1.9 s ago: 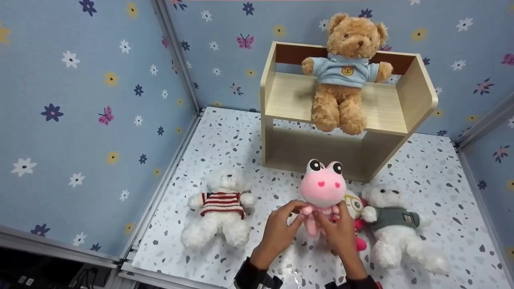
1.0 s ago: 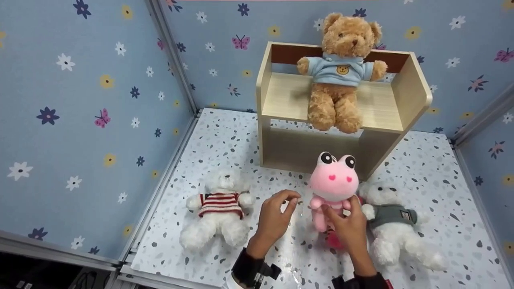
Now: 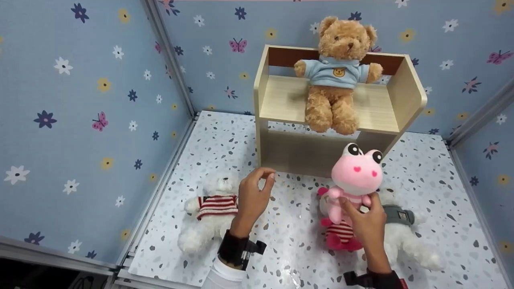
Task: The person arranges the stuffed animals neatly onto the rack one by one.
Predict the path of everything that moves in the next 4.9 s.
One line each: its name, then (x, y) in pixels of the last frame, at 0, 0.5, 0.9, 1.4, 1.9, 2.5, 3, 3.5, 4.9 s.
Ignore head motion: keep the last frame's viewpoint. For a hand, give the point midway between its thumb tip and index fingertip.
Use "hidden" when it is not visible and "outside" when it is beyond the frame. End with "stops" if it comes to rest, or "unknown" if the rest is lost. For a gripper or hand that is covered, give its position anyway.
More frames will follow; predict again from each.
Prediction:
pink frog plush: (355, 182) (365, 181) (370, 181) (374, 182) (376, 177) (382, 164) (393, 137) (398, 116) (394, 98)
left hand: (269, 170) (260, 148) (254, 123) (252, 105) (254, 95) stops
right hand: (344, 189) (352, 189) (357, 188) (362, 190) (364, 184) (369, 172) (380, 147) (382, 126) (385, 100)

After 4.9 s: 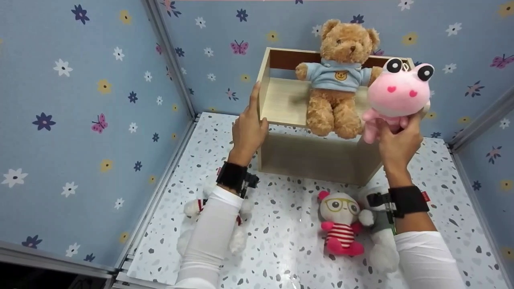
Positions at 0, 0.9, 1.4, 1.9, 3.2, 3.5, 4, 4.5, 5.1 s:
pink frog plush: (397, 102) (392, 92) (390, 88) (389, 90) stops
right hand: (387, 105) (382, 103) (381, 98) (379, 100) (381, 123) (381, 132) (376, 156) (353, 181) (329, 195)

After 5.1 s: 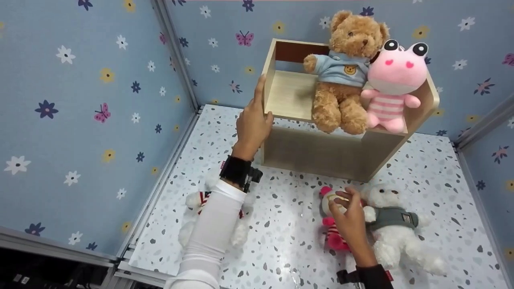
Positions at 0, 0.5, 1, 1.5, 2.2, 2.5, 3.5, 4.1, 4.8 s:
left hand: (260, 92) (258, 100) (270, 146) (287, 195) (302, 223) (310, 223) (320, 222) stops
right hand: (331, 191) (321, 202) (311, 211) (307, 218) (328, 216) (344, 217) (342, 223) (344, 226) (339, 227)

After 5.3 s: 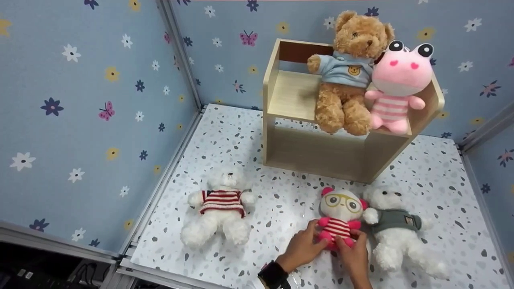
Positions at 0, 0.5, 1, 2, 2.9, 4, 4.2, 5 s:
pink and white panda plush with yellow glasses: (340, 219) (339, 219) (337, 218) (331, 216) (325, 216) (318, 217) stops
left hand: (319, 226) (317, 225) (316, 227) (316, 223) (311, 218) (307, 211) (310, 212) (308, 216)
right hand: (340, 229) (340, 227) (338, 227) (332, 227) (326, 225) (318, 226) stops

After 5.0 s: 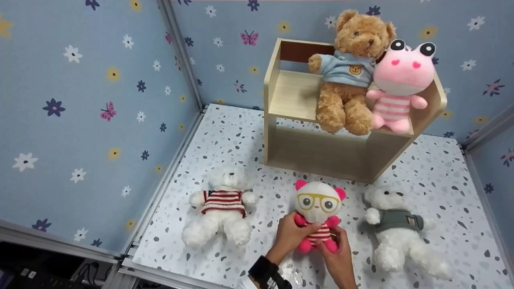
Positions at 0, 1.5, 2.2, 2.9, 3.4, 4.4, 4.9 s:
pink and white panda plush with yellow glasses: (317, 216) (313, 212) (308, 208) (302, 204) (301, 203) (297, 194) (293, 190)
left hand: (310, 216) (303, 214) (300, 208) (295, 205) (293, 203) (289, 195) (284, 193)
right hand: (316, 227) (312, 226) (313, 226) (316, 228) (315, 229) (330, 221) (349, 204)

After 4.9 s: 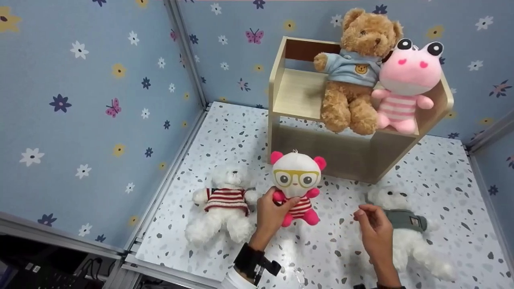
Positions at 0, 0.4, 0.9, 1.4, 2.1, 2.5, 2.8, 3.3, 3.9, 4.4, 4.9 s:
pink and white panda plush with yellow glasses: (296, 189) (294, 183) (289, 177) (291, 170) (292, 160) (293, 147) (294, 131) (297, 112) (304, 94) (307, 83) (310, 80)
left hand: (288, 191) (286, 187) (281, 177) (282, 174) (283, 164) (284, 150) (284, 137) (286, 117) (291, 101) (294, 92) (295, 87)
right hand: (352, 204) (368, 188) (406, 150) (420, 117) (420, 112) (427, 110) (430, 109) (434, 104) stops

